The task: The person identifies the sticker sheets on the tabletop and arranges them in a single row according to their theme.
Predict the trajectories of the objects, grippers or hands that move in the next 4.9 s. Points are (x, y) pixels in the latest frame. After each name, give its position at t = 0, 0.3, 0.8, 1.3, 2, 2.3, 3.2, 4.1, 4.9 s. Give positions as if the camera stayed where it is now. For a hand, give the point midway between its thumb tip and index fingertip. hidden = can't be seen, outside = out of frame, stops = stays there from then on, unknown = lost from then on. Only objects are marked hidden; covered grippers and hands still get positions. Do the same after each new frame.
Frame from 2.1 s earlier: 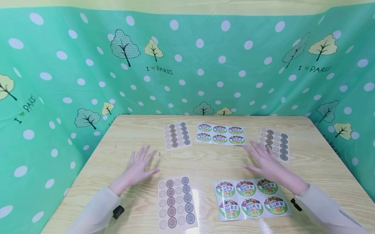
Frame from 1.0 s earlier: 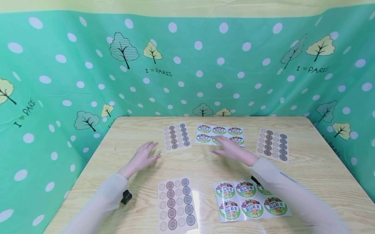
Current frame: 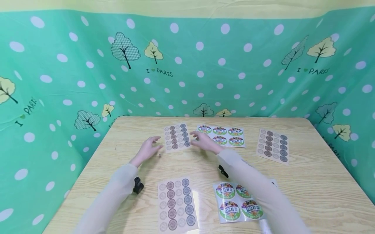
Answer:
brown sheet of small round stickers: (178, 138) (178, 138) (178, 138) (178, 138) (177, 138) (177, 138) (177, 137) (172, 140) (159, 147)
left hand: (158, 142) (160, 140) (162, 139) (163, 139) (164, 141) (165, 139) (163, 138) (158, 141) (143, 148)
right hand: (188, 138) (187, 136) (185, 136) (185, 136) (183, 138) (183, 138) (185, 136) (184, 138) (171, 145)

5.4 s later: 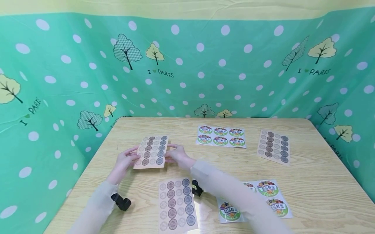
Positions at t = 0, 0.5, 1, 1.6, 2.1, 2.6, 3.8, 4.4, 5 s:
brown sheet of small round stickers: (151, 152) (144, 158) (137, 163) (133, 164) stops
left hand: (135, 152) (127, 158) (120, 163) (116, 165) (115, 165) (115, 165) (116, 163) (130, 164) (141, 169)
right hand: (163, 151) (155, 158) (147, 163) (144, 166) (142, 165) (142, 165) (144, 169) (155, 171) (171, 172)

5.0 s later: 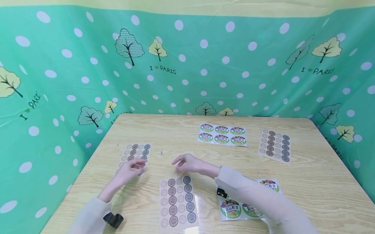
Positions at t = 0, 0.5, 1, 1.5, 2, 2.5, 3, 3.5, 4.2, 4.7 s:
brown sheet of small round stickers: (178, 201) (178, 201) (178, 201) (178, 201) (178, 201) (177, 201) (177, 200) (178, 200) (175, 200) (174, 194)
left hand: (142, 167) (152, 173) (158, 179) (159, 181) (161, 184) (161, 185) (161, 186) (163, 187) (162, 182) (158, 176)
right hand: (172, 170) (179, 175) (184, 179) (184, 181) (186, 182) (185, 182) (184, 183) (184, 183) (185, 180) (183, 174)

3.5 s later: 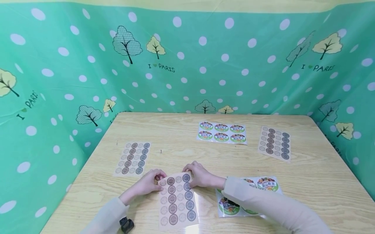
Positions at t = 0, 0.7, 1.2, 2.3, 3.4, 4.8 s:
brown sheet of small round stickers: (178, 199) (175, 199) (173, 192) (170, 178) (164, 167) (162, 160)
left hand: (162, 186) (161, 181) (158, 175) (154, 160) (150, 150) (147, 146)
right hand: (184, 182) (185, 179) (183, 173) (182, 159) (178, 150) (175, 146)

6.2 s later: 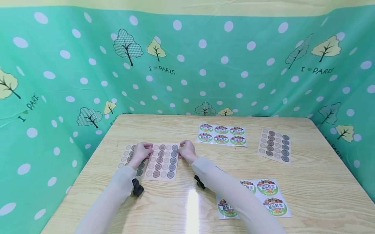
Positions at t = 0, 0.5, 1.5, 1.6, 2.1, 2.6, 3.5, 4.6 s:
left hand: (149, 148) (149, 149) (155, 148) (157, 148) (164, 149) (174, 155) (195, 162) (218, 175)
right hand: (175, 149) (176, 150) (177, 148) (178, 148) (184, 152) (194, 157) (217, 163) (247, 175)

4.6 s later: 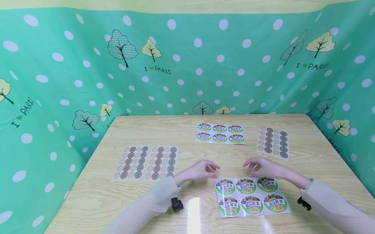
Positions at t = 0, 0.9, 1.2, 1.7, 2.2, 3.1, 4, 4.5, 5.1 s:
left hand: (217, 174) (223, 180) (223, 181) (223, 184) (224, 186) (223, 184) (220, 184) stops
right hand: (246, 173) (265, 181) (268, 183) (269, 186) (268, 186) (266, 185) (269, 184) stops

